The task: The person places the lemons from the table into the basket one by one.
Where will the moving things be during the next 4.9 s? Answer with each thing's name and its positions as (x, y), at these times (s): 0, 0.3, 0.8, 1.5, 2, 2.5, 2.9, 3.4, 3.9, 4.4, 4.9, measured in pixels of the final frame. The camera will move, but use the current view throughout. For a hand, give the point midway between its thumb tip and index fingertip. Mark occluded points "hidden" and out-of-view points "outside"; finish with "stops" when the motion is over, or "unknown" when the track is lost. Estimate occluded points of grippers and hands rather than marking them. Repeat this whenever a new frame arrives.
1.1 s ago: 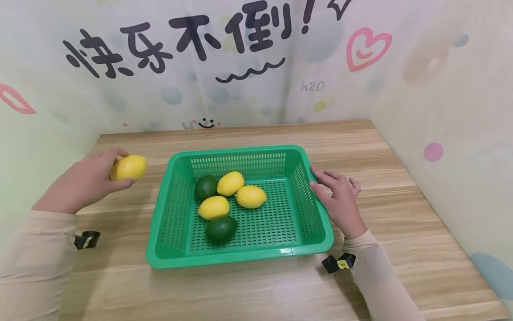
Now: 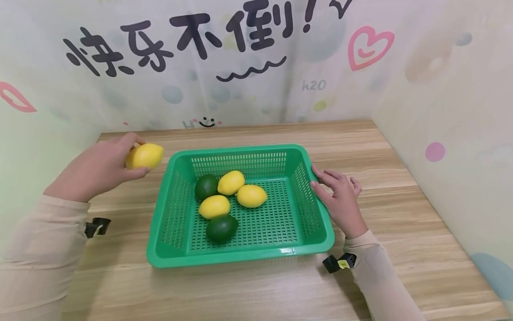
yellow lemon: (145, 157) (150, 157) (163, 158) (178, 159) (189, 160) (197, 162) (203, 165) (208, 168) (216, 172) (224, 177) (233, 181)
left hand: (146, 158) (150, 159) (163, 160) (177, 162) (189, 163) (197, 165) (202, 168) (206, 172) (215, 175) (222, 180) (232, 183)

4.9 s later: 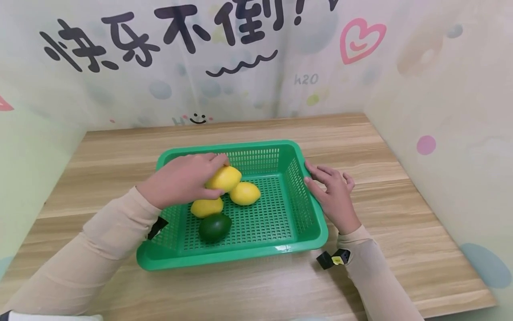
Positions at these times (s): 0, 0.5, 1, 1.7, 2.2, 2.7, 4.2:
yellow lemon: (224, 179) (228, 184) (232, 188) (238, 199) (242, 206) (243, 211) (245, 219)
left hand: (224, 181) (227, 186) (231, 190) (237, 202) (241, 208) (242, 213) (243, 220)

